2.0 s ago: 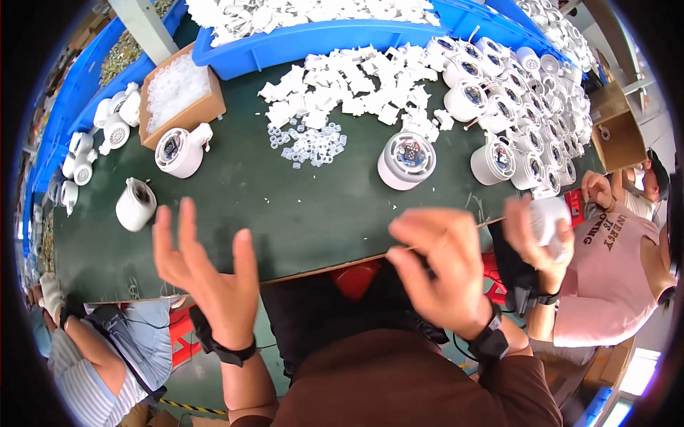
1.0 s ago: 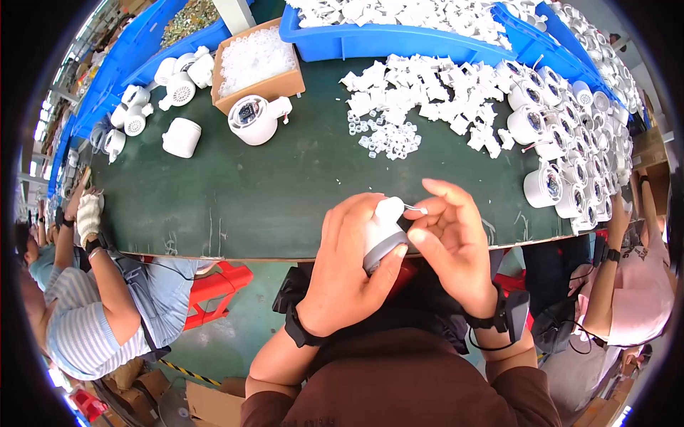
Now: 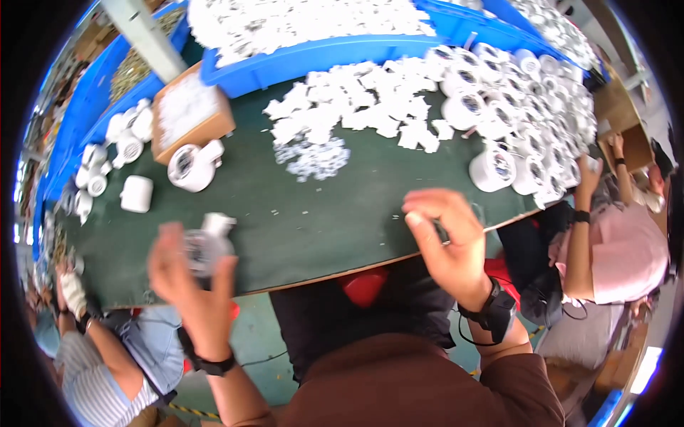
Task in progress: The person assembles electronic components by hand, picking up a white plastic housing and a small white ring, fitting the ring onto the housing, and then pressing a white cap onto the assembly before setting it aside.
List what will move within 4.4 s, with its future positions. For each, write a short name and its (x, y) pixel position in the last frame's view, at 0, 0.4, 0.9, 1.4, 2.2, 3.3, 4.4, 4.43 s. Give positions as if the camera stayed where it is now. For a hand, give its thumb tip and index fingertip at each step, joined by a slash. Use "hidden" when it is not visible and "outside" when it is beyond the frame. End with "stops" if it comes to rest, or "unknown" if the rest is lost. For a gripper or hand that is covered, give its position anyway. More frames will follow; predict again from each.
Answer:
white round housing with grey rim: (205, 249) (142, 220) (142, 220) (142, 220) (142, 220) hidden hidden hidden
white round housing with wire: (493, 169) (486, 175) (324, 250) (319, 253) (325, 257) (329, 270) (313, 281) (315, 281)
small white plastic cap: hidden hidden hidden hidden hidden (349, 221) (326, 253) (330, 254)
left hand: (228, 265)/(184, 234) (232, 253)/(194, 225) (342, 254)/(324, 221) (317, 248)/(321, 237) (330, 250)/(328, 243) (323, 253)/(332, 247) (316, 264)/(324, 257) (319, 266)/(325, 257)
right hand: (418, 215)/(417, 207) (468, 195)/(501, 162) (360, 272)/(349, 228) (347, 247)/(339, 233) (350, 249)/(346, 241) (354, 221)/(345, 201) (348, 246)/(318, 231) (351, 250)/(320, 237)

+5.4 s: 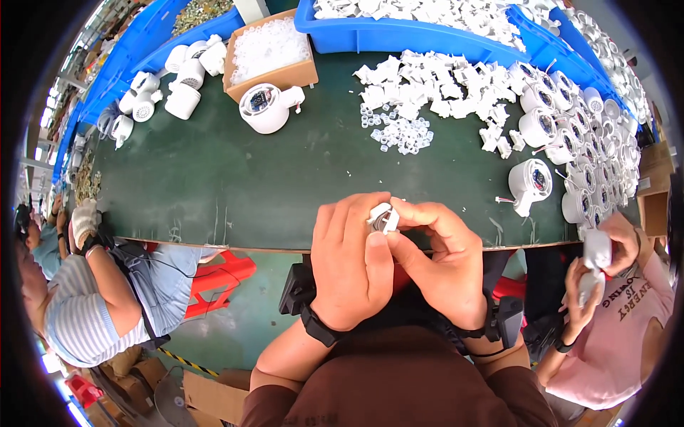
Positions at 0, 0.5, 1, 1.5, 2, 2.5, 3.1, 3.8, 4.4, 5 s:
white round housing with wire: (379, 226) (383, 226) (389, 228) (366, 242) (360, 223) (380, 224) (372, 228) (347, 236) (352, 239) (347, 235)
small white plastic cap: (391, 219) (390, 220) (393, 221) (363, 210) (371, 208) (387, 212) (380, 218) (353, 230) (365, 227) (365, 221)
small translucent ring: hidden hidden hidden hidden hidden (407, 150) (392, 215) (383, 218) (375, 221) hidden
left hand: (383, 231)/(382, 198) (390, 232)/(388, 208) (388, 232)/(389, 210) (360, 219)/(368, 207) (369, 222)/(366, 204) (383, 223)/(382, 203) (376, 229)/(377, 208) (363, 230)/(361, 214) stops
right hand: (389, 243)/(390, 206) (390, 245)/(393, 208) (388, 246)/(399, 213) (391, 223)/(387, 207) (394, 213)/(391, 205) (420, 153)/(419, 144) (404, 220)/(394, 210) (370, 216)/(368, 214) (392, 215)/(380, 209) (511, 191)/(533, 155)

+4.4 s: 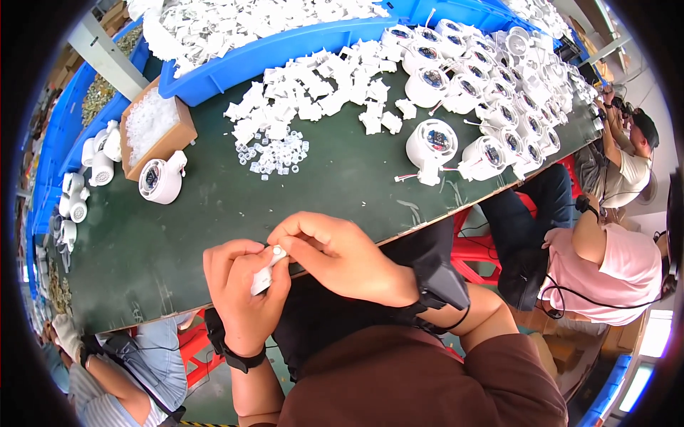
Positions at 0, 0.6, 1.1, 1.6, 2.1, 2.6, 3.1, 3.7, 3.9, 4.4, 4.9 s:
white round housing with wire: (264, 275) (260, 272) (239, 261) (215, 235) (196, 247) (161, 234) hidden hidden hidden hidden hidden
white round housing with wire: (432, 145) (428, 148) (300, 226) (264, 254) (257, 254) (192, 255) (91, 226) stops
white round housing with wire: (161, 179) (161, 179) (161, 179) (161, 179) (161, 179) (161, 179) (161, 179) (152, 186) (136, 200) (92, 206) (92, 206)
white round housing with wire: (483, 158) (483, 158) (483, 158) (483, 158) (483, 158) (483, 158) (483, 158) (419, 183) (417, 189) (405, 193) (292, 261)
small white plastic cap: (271, 259) (271, 253) (241, 242) (208, 213) (192, 217) (159, 216) hidden hidden hidden hidden hidden
left hand: (274, 264)/(265, 256) (274, 264)/(261, 254) (255, 255)/(230, 241) (214, 250)/(190, 215) (226, 264)/(198, 229) (201, 256)/(163, 224) (156, 245)/(111, 228) (187, 209)/(187, 173) (163, 219)/(166, 197) (171, 234)/(156, 207) (307, 274)/(275, 209)
right hand: (290, 240)/(279, 238) (415, 163)/(427, 117) (330, 255)/(303, 210) (297, 238)/(262, 229) (280, 230)/(255, 218) (326, 229)/(314, 221) (468, 166)/(500, 135) (415, 199)/(428, 150) (418, 206)/(423, 154) (404, 214)/(410, 163) (335, 264)/(289, 236)

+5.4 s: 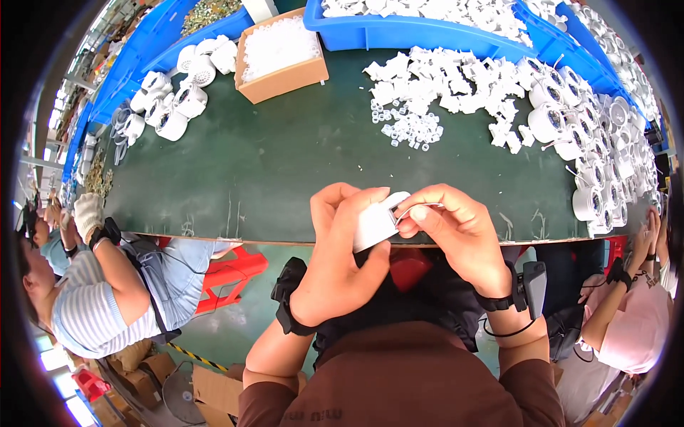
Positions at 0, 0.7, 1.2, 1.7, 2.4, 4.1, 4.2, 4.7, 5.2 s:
white round housing with wire: (376, 223) (378, 223) (394, 228) (402, 234) (413, 249) (384, 226) (383, 226) (387, 222) (403, 225)
small white plastic cap: hidden hidden hidden hidden (459, 188) (390, 212) (389, 212) (398, 208) (413, 211)
left hand: (383, 246)/(382, 194) (387, 217)/(381, 202) (397, 223)/(395, 208) (405, 224)/(402, 211) (409, 221)/(414, 216) (399, 222)/(395, 198) (398, 223)/(395, 199) (394, 224)/(398, 199) (406, 223)/(405, 207)
right hand: (418, 210)/(403, 207) (410, 215)/(411, 205) (412, 215)/(410, 214) (437, 214)/(428, 214) (463, 199)/(464, 160) (406, 230)/(407, 197) (408, 226)/(407, 197) (431, 177)/(429, 173) (431, 149)/(431, 144)

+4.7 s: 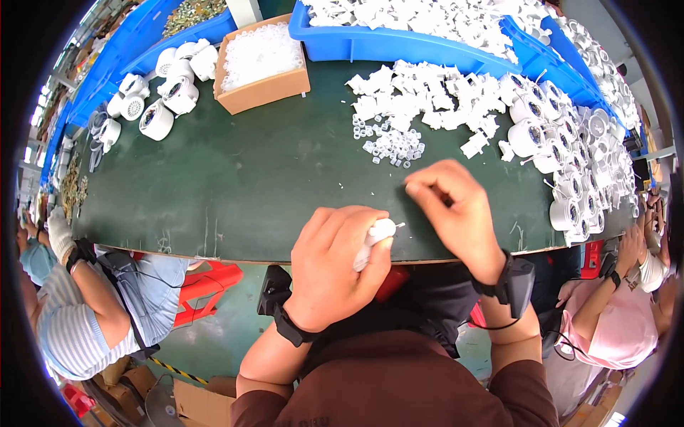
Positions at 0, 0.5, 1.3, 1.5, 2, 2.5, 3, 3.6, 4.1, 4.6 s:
white round housing with wire: (371, 243) (386, 245) (380, 248) (379, 251) (377, 254) (202, 153) (171, 135) (171, 135) (171, 135) hidden
white round housing with wire: (526, 138) (526, 138) (526, 138) (526, 138) (526, 138) (527, 136) (452, 189) (379, 236) (375, 237) (369, 234)
small white plastic cap: (382, 228) (396, 230) (387, 237) (384, 241) (388, 238) (219, 138) (188, 120) (188, 120) (188, 120) hidden
small translucent ring: hidden (400, 162) (399, 233) (390, 234) hidden hidden hidden hidden hidden hidden
left hand: (376, 242)/(380, 218) (387, 240)/(387, 225) (382, 244)/(383, 224) (383, 244)/(382, 227) (377, 247)/(383, 234) (266, 211)/(227, 172) (369, 249)/(362, 204) (380, 252)/(380, 196) (380, 248)/(378, 198) (391, 252)/(370, 200)
right hand: (412, 193)/(410, 189) (411, 164)/(412, 159) (405, 238)/(394, 226) (398, 236)/(390, 226) (396, 229)/(384, 225) (513, 143)/(543, 135) (442, 215)/(470, 162) (389, 217)/(378, 177) (377, 182)/(369, 175) (379, 166)/(365, 165)

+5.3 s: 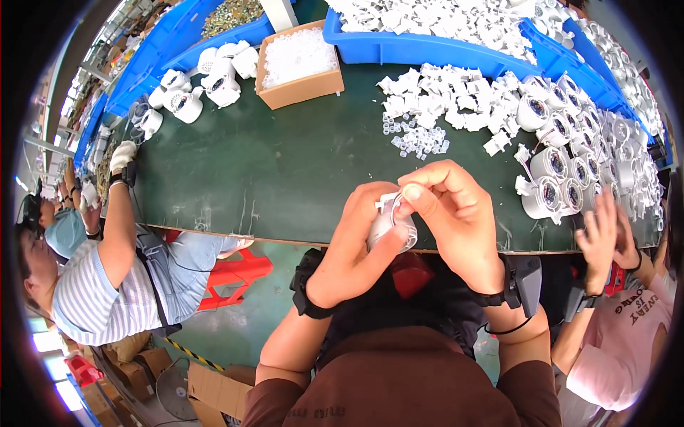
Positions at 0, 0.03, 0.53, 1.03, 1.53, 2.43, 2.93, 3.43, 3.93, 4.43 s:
white round housing with wire: (392, 226) (392, 227) (385, 226) (388, 223) (381, 224) (383, 218) (375, 217) (385, 204) (389, 208) (392, 217)
small white plastic cap: hidden hidden hidden hidden hidden (463, 184) (439, 209) (402, 209) (397, 208) (401, 212)
left hand: (400, 234)/(402, 199) (399, 233)/(402, 201) (385, 213)/(389, 201) (395, 218)/(394, 210) (388, 215)/(389, 211) (385, 214)/(384, 208) (380, 209)/(383, 199) (387, 215)/(390, 187) (403, 224)/(400, 195) (393, 226)/(399, 202)
right hand: (409, 190)/(403, 184) (408, 195)/(402, 187) (409, 216)/(404, 205) (411, 218)/(406, 213) (450, 158)/(447, 145) (484, 195)/(471, 177) (447, 222)/(439, 195) (402, 231)/(400, 191) (402, 232)/(405, 197) (438, 179)/(439, 170)

